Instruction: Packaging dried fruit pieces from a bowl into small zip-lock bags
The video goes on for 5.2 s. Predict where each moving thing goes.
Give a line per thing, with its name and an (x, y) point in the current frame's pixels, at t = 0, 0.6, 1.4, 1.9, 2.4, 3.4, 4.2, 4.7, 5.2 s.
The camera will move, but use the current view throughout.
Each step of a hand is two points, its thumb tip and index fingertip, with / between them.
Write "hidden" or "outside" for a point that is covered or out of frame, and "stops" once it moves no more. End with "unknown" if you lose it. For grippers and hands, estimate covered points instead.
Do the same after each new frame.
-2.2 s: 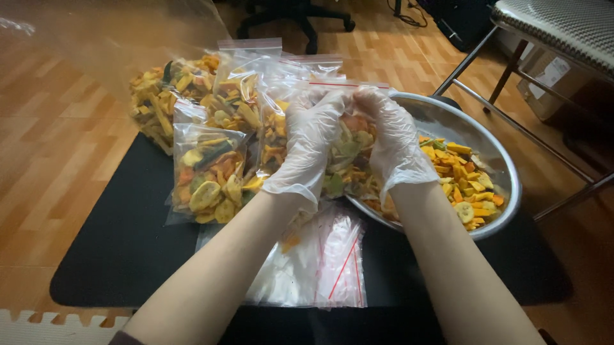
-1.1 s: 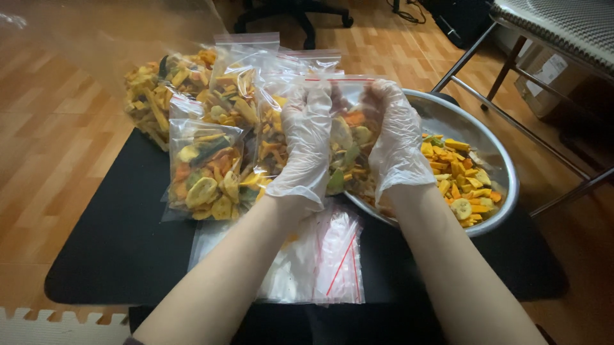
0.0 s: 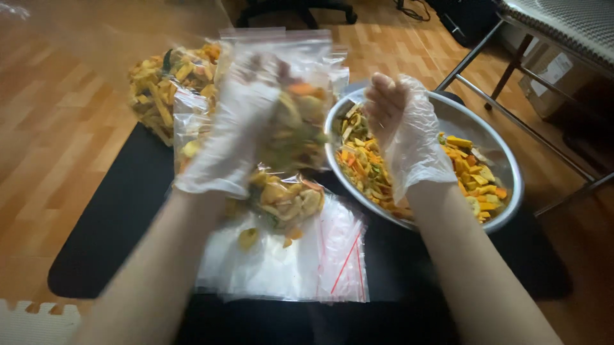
zip-lock bag full of dried fruit: (288, 110) (274, 130) (269, 127) stops
small clear zip-lock bag: (363, 103) (381, 108) (400, 98) (377, 135) (378, 132) (373, 126) stops
left hand: (283, 55)/(286, 76) (247, 76)/(234, 35) (334, 88)/(317, 57) (379, 128)/(382, 133) (383, 126)/(380, 124) (386, 117)/(378, 116) (385, 117)/(377, 116) (387, 124)/(378, 112) (390, 127)/(382, 119)
right hand: (398, 80)/(374, 80) (401, 87)/(402, 72) (412, 109)/(411, 96) (414, 103)/(401, 109) (382, 126)/(378, 120) (383, 109)/(386, 109) (385, 113)/(385, 115) stops

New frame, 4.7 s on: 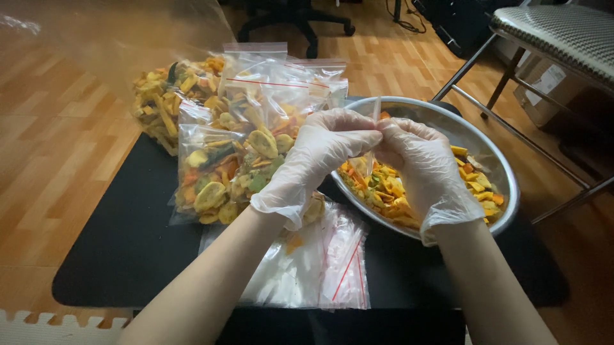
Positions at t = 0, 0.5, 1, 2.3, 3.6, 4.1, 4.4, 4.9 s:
left hand: (384, 134)/(376, 123) (387, 137)/(379, 129) (386, 133)/(377, 127) (388, 139)/(380, 129) (381, 133)/(379, 141) (384, 127)/(381, 132) (391, 132)/(384, 127) (398, 132)/(387, 124)
right hand: (380, 124)/(380, 125) (382, 122)/(383, 125) (382, 123)/(380, 125) (382, 122)/(382, 125) (380, 127)/(384, 124) (384, 128)/(391, 131) stops

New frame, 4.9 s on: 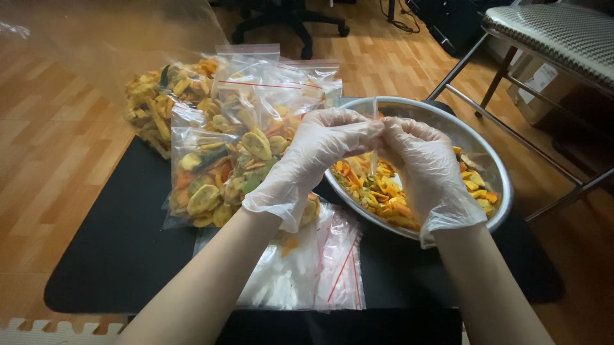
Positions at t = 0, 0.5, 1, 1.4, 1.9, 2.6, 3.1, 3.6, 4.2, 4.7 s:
small clear zip-lock bag: (371, 138) (369, 137) (371, 138) (372, 139) (362, 133) (370, 137) (382, 133) (387, 127) (382, 112) (378, 97)
left hand: (389, 132)/(379, 124) (385, 129)/(377, 128) (376, 136)/(371, 123) (385, 137)/(376, 120) (377, 132)/(358, 114) (377, 146)/(359, 119) (380, 143)/(367, 140) (394, 134)/(384, 135) (391, 142)/(395, 139) (402, 139)/(406, 139)
right hand: (379, 118)/(381, 127) (381, 122)/(381, 125) (372, 128)/(376, 125) (381, 121)/(382, 128) (382, 122)/(377, 128) (375, 132)/(377, 137) (391, 131)/(387, 136) (434, 115)/(398, 127) (461, 94)/(378, 103) (460, 66)/(371, 84)

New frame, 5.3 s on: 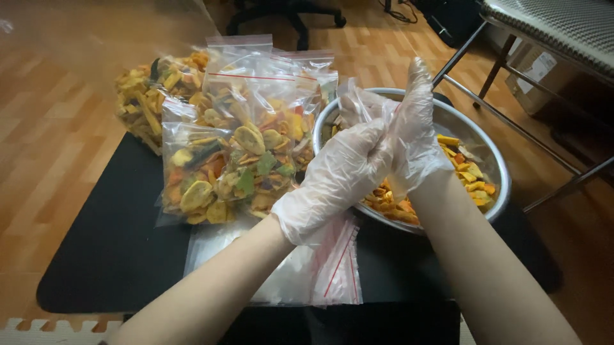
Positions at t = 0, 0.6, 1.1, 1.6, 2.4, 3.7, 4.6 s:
small clear zip-lock bag: (365, 113) (372, 123) (361, 110) (366, 113) (356, 92) (363, 142) (361, 152)
handful of dried fruit pieces: hidden hidden hidden hidden (388, 163) (390, 98) (382, 130)
left hand: (392, 139)/(388, 148) (340, 128)/(368, 91) (314, 128)/(310, 85) (358, 140)/(349, 104) (361, 116)/(347, 79) (384, 130)/(369, 106) (358, 114)/(358, 120)
right hand: (427, 58)/(347, 71) (418, 54)/(357, 77) (454, 44)/(367, 81) (411, 66)/(372, 93) (367, 161)/(369, 102) (381, 87)/(387, 81) (391, 103)/(373, 102)

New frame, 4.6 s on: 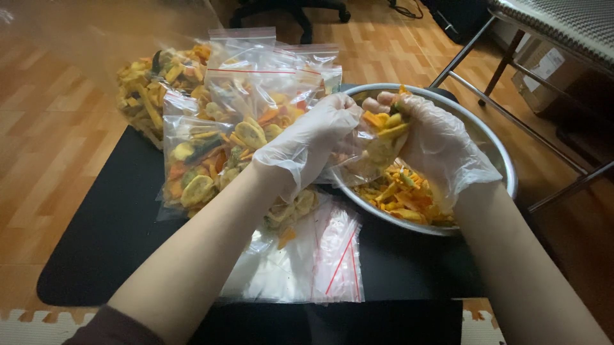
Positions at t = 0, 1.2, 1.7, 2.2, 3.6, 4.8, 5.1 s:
small clear zip-lock bag: (365, 149) (365, 148) (355, 148) (362, 148) (348, 155) (362, 98) (358, 95)
handful of dried fruit pieces: (387, 127) (374, 148) (360, 145) (374, 146) (358, 157) (356, 115) (346, 116)
left hand: (363, 110)/(363, 117) (383, 104)/(380, 114) (371, 103)/(370, 113) (312, 135)/(315, 143) (354, 96)/(356, 116) (337, 148)/(316, 114) (316, 102)/(330, 98)
right hand: (397, 99)/(378, 98) (388, 110)/(372, 132) (360, 129)/(377, 125) (398, 101)/(387, 108) (374, 127)/(363, 136) (432, 77)/(406, 78) (413, 66)/(399, 80)

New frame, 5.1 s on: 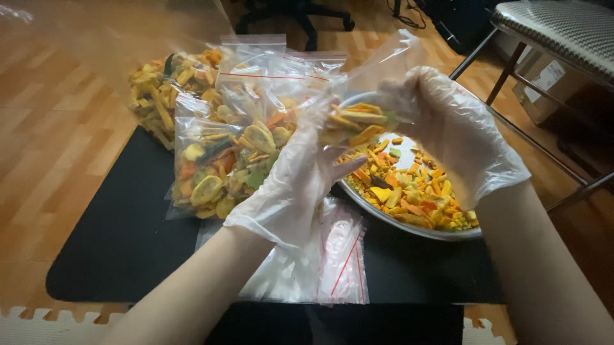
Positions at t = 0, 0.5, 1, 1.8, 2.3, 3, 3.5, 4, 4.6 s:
small clear zip-lock bag: (369, 101) (372, 116) (365, 118) (359, 136) (361, 132) (366, 131) (364, 130) (364, 130) (366, 144)
handful of dried fruit pieces: (357, 121) (355, 140) (349, 143) (350, 157) (352, 151) (352, 149) (351, 149) (353, 144) (360, 159)
handful of dried fruit pieces: hidden hidden (395, 188) (412, 119) (407, 135) (413, 125) (411, 119) (415, 111) (403, 122)
left hand: (330, 106)/(342, 103) (339, 127)/(334, 108) (334, 132)/(325, 117) (348, 140)/(332, 129) (353, 131)/(338, 122) (344, 130)/(328, 120) (336, 134)/(329, 129) (330, 137)/(327, 126) (347, 155)/(315, 92)
right hand: (422, 74)/(409, 88) (421, 73)/(386, 92) (376, 201)/(356, 158) (412, 99)/(404, 100) (397, 103)/(388, 105) (410, 112)/(396, 100) (414, 91)/(403, 100) (418, 88)/(414, 94) (400, 127)/(390, 122)

